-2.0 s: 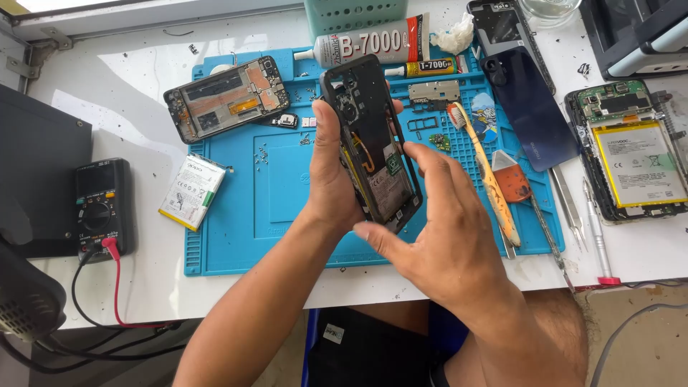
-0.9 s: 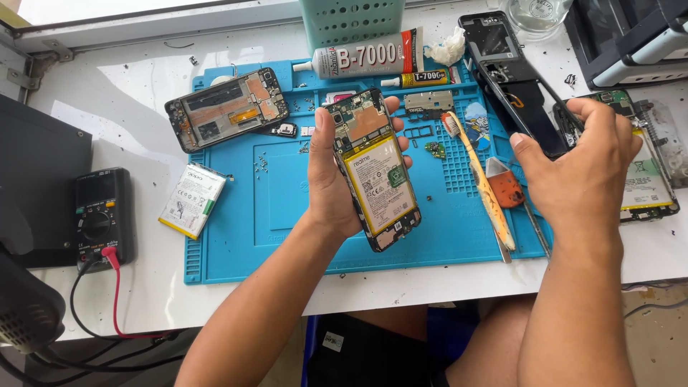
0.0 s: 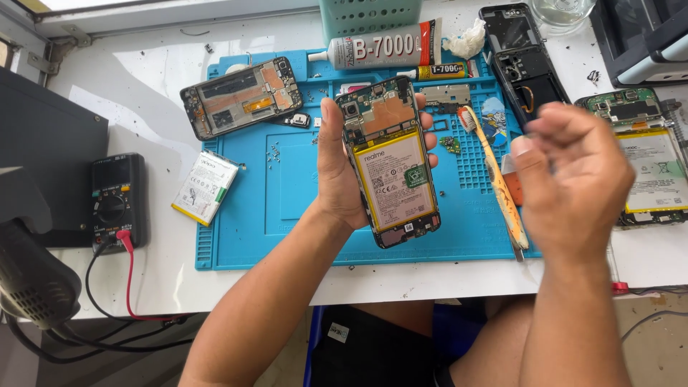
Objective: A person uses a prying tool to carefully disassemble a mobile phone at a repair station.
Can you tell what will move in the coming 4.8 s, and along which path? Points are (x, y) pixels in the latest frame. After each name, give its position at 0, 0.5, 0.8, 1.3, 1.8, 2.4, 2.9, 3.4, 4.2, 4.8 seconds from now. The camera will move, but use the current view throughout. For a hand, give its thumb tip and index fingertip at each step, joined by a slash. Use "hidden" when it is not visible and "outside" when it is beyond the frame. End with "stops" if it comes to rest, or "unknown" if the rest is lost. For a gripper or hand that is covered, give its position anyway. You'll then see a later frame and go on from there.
opened phone with yellow-edged realme battery: (388, 161) (385, 149) (397, 140) (401, 141) (405, 145) (437, 165) (437, 167) (436, 168) (439, 171) (442, 173)
left hand: (325, 104)/(421, 100) (310, 98)/(418, 103) (396, 127)/(439, 105) (405, 131)/(443, 108) (413, 135)/(449, 112) (442, 161)/(475, 140) (444, 168)/(476, 139) (444, 168)/(478, 144) (448, 172)/(479, 148) (450, 178)/(481, 156)
right hand: (517, 137)/(544, 111) (432, 185)/(435, 158) (439, 184)/(447, 161) (469, 187)/(457, 172) (466, 186)/(459, 166) (508, 156)/(536, 129) (500, 140)/(520, 111) (505, 140)/(519, 114) (487, 152)/(530, 97) (479, 150)/(525, 102)

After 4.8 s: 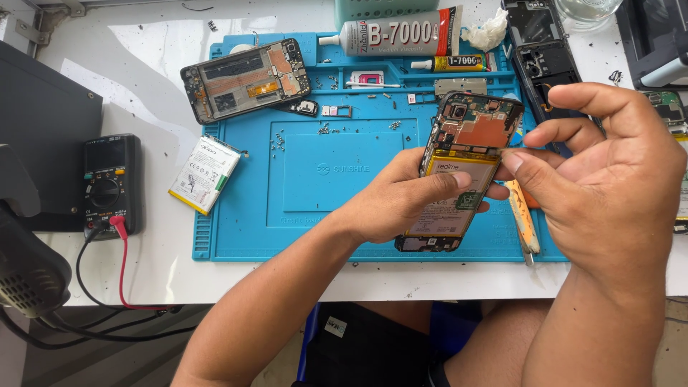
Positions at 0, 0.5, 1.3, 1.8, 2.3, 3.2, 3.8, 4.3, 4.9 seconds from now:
opened phone with yellow-edged realme battery: (459, 172) (458, 172) (460, 171) (416, 137) (411, 133) (399, 130) (400, 130) (404, 129) (406, 128)
left hand: (469, 178)/(501, 156) (469, 175)/(501, 152) (470, 173)/(499, 150) (428, 124)/(460, 103) (420, 122)/(455, 99) (412, 117)/(434, 95) (410, 118)/(437, 91) (408, 117)/(439, 87) (407, 121)/(461, 101)
right hand: (501, 149)/(556, 100) (503, 150)/(556, 102) (505, 150)/(558, 103) (473, 205)/(482, 197) (455, 209)/(463, 204) (462, 184)/(454, 193) (465, 190)/(465, 185) (467, 190)/(474, 186) (465, 198)/(475, 191)

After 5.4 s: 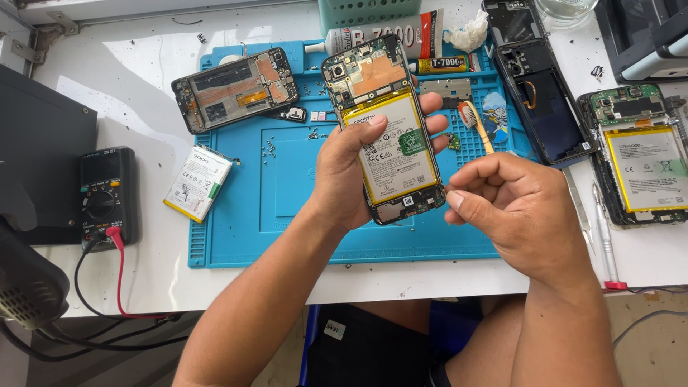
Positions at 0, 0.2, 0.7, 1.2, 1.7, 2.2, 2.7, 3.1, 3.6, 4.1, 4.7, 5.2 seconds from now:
opened phone with yellow-edged realme battery: (384, 130) (381, 129) (383, 130) (385, 131) (409, 131) (393, 143) (376, 163) (379, 171) (400, 184) (396, 184) stops
orange-handled prying blade: (524, 178) (524, 178) (524, 178) (524, 178) (524, 178) (524, 178) (524, 178) (524, 178) (522, 178) (520, 174) (548, 150) (534, 152)
left hand: (384, 123)/(425, 98) (379, 120)/(426, 96) (389, 125)/(426, 98) (387, 129)/(437, 103) (394, 119)/(397, 93) (415, 134)/(385, 73) (350, 130)/(431, 74) (331, 89)/(427, 85) (369, 135)/(456, 119) (370, 127)/(451, 121) (366, 119)/(452, 120) (374, 128)/(456, 125)
right hand: (450, 195)/(454, 186) (435, 206)/(446, 169) (417, 212)/(404, 182) (429, 201)/(415, 190) (427, 183)/(415, 164) (390, 204)/(398, 188) (402, 205)/(403, 181) (399, 210)/(403, 199) (536, 178)/(530, 173) (515, 174)/(528, 169) (539, 147)/(556, 146) (520, 151)/(549, 152)

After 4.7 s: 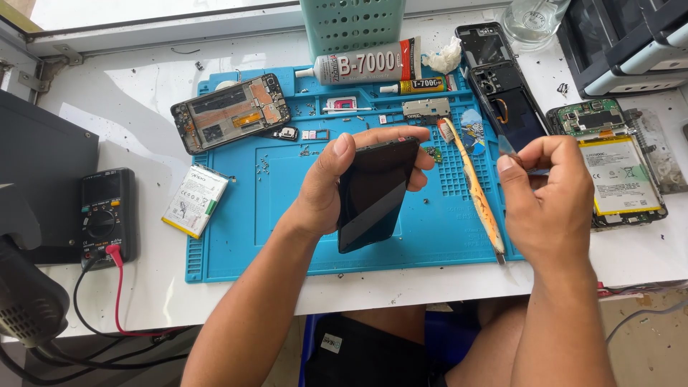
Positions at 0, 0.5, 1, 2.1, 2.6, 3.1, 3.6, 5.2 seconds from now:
orange-handled prying blade: (516, 161) (496, 163) (470, 147) (442, 152) (443, 160) (420, 159) (431, 171) (413, 164)
left hand: (345, 138)/(424, 137) (352, 146)/(427, 141) (350, 141)/(425, 135) (354, 143)/(424, 139) (348, 141)/(429, 148) (355, 147)/(428, 149) (362, 156)/(437, 162) (357, 156)/(428, 153)
right hand: (507, 159)/(523, 158) (484, 162)/(508, 162) (439, 148)/(444, 143) (432, 143)/(424, 144) (441, 144)/(425, 155) (458, 141)/(418, 155) (447, 154)/(423, 164) (455, 148)/(418, 175)

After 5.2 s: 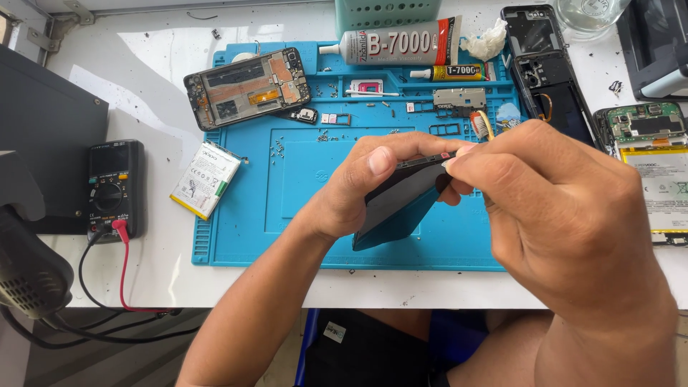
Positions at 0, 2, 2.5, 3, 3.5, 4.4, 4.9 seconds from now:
opened phone with yellow-edged realme battery: (399, 202) (409, 213) (393, 206) (397, 210) (434, 190) (436, 197) (436, 197)
orange-handled prying blade: (451, 164) (488, 199) (486, 194) (485, 189) (523, 180) (512, 187) (506, 183)
left hand: (391, 152)/(469, 152) (405, 182)/(475, 201) (392, 162)/(468, 171) (397, 167)/(472, 172) (470, 215)/(435, 158) (463, 201)/(424, 174) (462, 204)/(425, 172)
right hand: (503, 150)/(457, 178) (479, 185)/(455, 192) (492, 157)/(443, 171) (477, 176)/(455, 174) (494, 178)/(489, 172) (488, 187)/(469, 178) (486, 185)/(463, 176)

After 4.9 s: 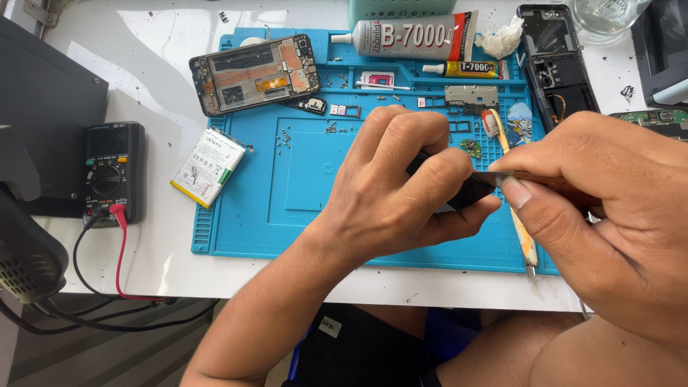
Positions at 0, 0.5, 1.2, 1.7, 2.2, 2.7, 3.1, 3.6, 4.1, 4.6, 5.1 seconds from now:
opened phone with yellow-edged realme battery: (464, 191) (451, 195) (442, 186) (443, 191) (437, 184) (441, 185) (439, 192) (440, 192) (443, 187) stops
orange-handled prying blade: (537, 180) (508, 184) (470, 186) (475, 178) (487, 176) (498, 173) (507, 171) (512, 164) (500, 161) (515, 144) (510, 144)
left hand: (494, 199)/(453, 165) (477, 196)/(437, 175) (459, 160)/(445, 150) (460, 168)/(434, 166) (445, 151)/(437, 154) (452, 158)/(440, 150) (442, 162)/(437, 161) (450, 164)/(439, 154) (456, 161)/(436, 159) (480, 176)/(430, 152) (474, 169)/(434, 150)
right hand: (516, 181)/(490, 171) (498, 183)/(474, 171) (495, 168)/(463, 161) (493, 179)/(467, 164) (519, 164)/(467, 158) (514, 164)/(475, 174) (480, 163)/(453, 155) (480, 170)/(456, 152) (488, 164)/(470, 164) (494, 149)/(466, 147) (490, 151)/(469, 156)

